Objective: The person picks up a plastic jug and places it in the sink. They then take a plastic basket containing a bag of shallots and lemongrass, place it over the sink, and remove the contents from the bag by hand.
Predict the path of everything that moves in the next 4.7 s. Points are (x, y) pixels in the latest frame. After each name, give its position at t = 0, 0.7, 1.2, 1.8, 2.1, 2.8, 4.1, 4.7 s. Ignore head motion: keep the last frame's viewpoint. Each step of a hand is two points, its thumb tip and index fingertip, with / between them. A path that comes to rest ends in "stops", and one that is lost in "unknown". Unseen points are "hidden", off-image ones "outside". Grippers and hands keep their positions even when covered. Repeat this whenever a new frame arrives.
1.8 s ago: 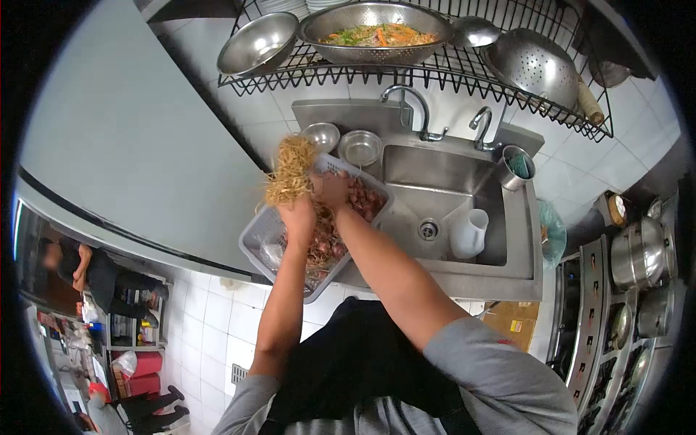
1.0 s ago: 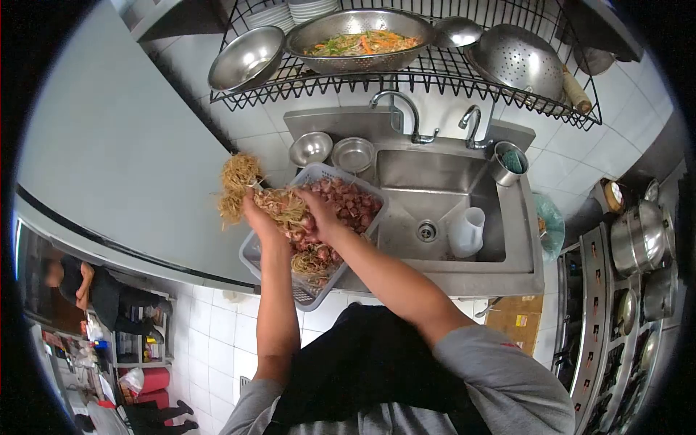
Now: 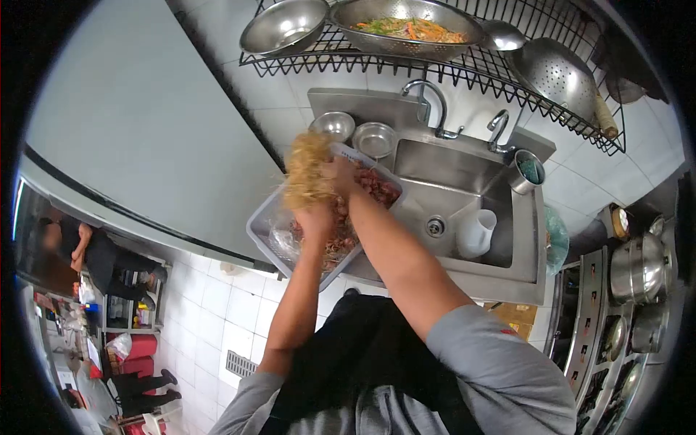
shallot bunch with dried stalks: (311, 185) (291, 182) (286, 178) (283, 170) (285, 163) (263, 179) (257, 186) (277, 172)
left hand: (319, 189)/(311, 178) (278, 167)/(288, 161) (285, 167)/(281, 160) (260, 160)/(270, 153) (279, 154)/(277, 150) (239, 168)/(248, 162) (235, 177)/(243, 173) (283, 161)/(281, 157)
right hand: (314, 172)/(322, 166) (321, 178)/(318, 180) (307, 155)/(308, 166) (331, 166)/(312, 175) (318, 166)/(324, 166) (322, 161)/(324, 166) (290, 214)/(298, 206) (307, 171)/(311, 162)

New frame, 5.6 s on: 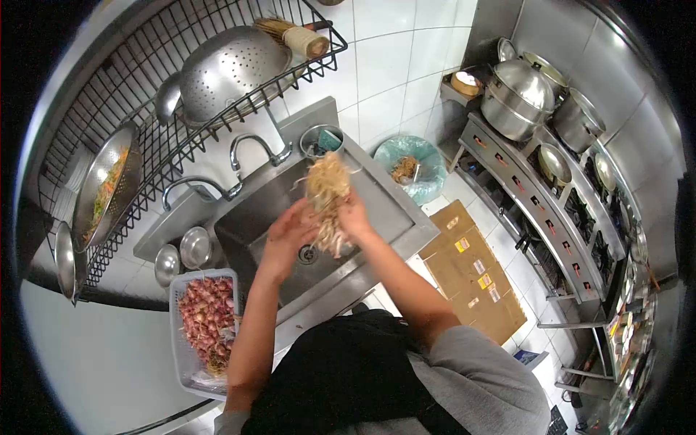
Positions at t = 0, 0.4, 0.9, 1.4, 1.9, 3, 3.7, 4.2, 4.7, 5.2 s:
shallot bunch with dried stalks: (328, 201) (402, 134) hidden hidden hidden hidden hidden hidden hidden hidden
shallot bunch with dried stalks: (221, 357) (221, 357) (221, 357) (221, 363) (216, 349) (186, 322) (165, 341) (167, 356) (165, 362) (184, 357)
clear plastic bag: (210, 377) (210, 377) (210, 377) (221, 383) (215, 385) (198, 388) (200, 394) stops
left hand: (303, 217)/(305, 204) (249, 245)/(258, 240) (188, 382)/(185, 381) (216, 389)/(206, 376) (217, 392)/(210, 385) (199, 382)/(182, 377) (165, 344)/(154, 339) (144, 352)/(147, 346) (144, 361)/(149, 358) (154, 350)/(168, 353)
right hand: (337, 197)/(337, 185) (409, 123)/(403, 126) (309, 189)/(303, 181) (211, 365)/(198, 371) (202, 355)/(196, 354) (164, 307)/(155, 307) (151, 346)/(142, 339) (156, 337)/(156, 334) (154, 342)/(156, 350) (176, 344)/(177, 335)

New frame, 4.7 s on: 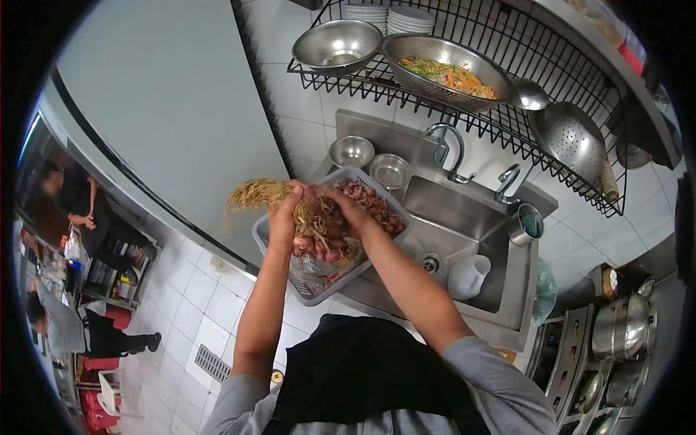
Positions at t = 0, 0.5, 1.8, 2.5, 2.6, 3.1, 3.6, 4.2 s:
shallot bunch with dried stalks: (298, 209) (304, 222) (297, 227) (297, 220) (297, 222) (284, 224) (291, 215) (284, 229)
left hand: (296, 188)/(303, 192) (307, 191)/(313, 208) (300, 204)/(296, 210) (281, 189)/(293, 214) (286, 191)/(296, 215) (260, 196)/(273, 217) (283, 188)/(295, 211) (277, 199)/(283, 214)
right hand: (325, 189)/(309, 194) (315, 207)/(321, 203) (315, 197)/(323, 204) (314, 205)/(315, 203) (315, 203)/(316, 205) (320, 195)/(314, 204) (320, 200)/(322, 206) (326, 190)/(332, 196)

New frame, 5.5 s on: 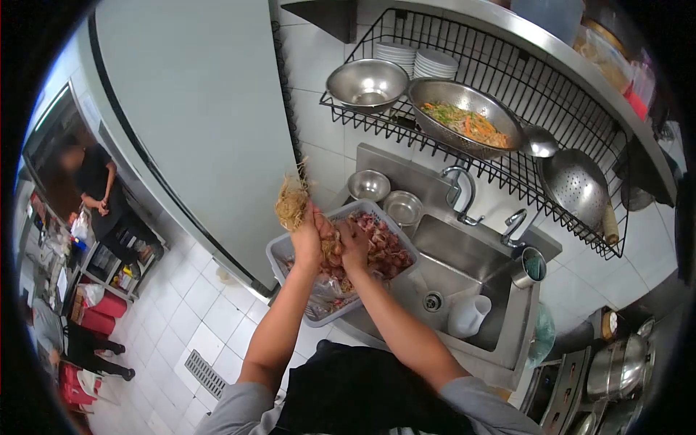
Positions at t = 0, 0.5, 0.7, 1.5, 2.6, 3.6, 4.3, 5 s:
shallot bunch with dried stalks: (309, 221) (310, 245) (311, 247) (315, 232) (292, 230) (296, 223) (329, 210) (309, 227)
left hand: (309, 202)/(316, 212) (309, 235)/(308, 227) (305, 239)/(301, 230) (308, 222)/(309, 217) (275, 210)/(287, 219) (294, 206)/(296, 208) (333, 206)/(327, 198) (309, 212)/(308, 213)
right hand: (342, 222)/(339, 229) (333, 222)/(337, 226) (337, 225)/(342, 224) (332, 221)/(330, 230) (343, 228)/(328, 234) (333, 226)/(340, 229) (350, 223)/(344, 217) (346, 217)/(353, 221)

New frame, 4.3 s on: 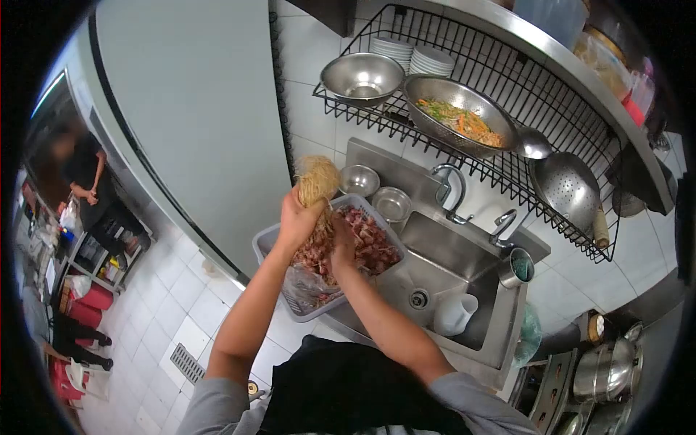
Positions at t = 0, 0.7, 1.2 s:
shallot bunch with dried stalks: (318, 203) (297, 220) (299, 216)
left hand: (321, 199)/(316, 190) (298, 204)/(296, 206) (296, 200)/(302, 201)
right hand: (338, 217)/(333, 211) (335, 211)/(341, 215) (324, 220)/(337, 210)

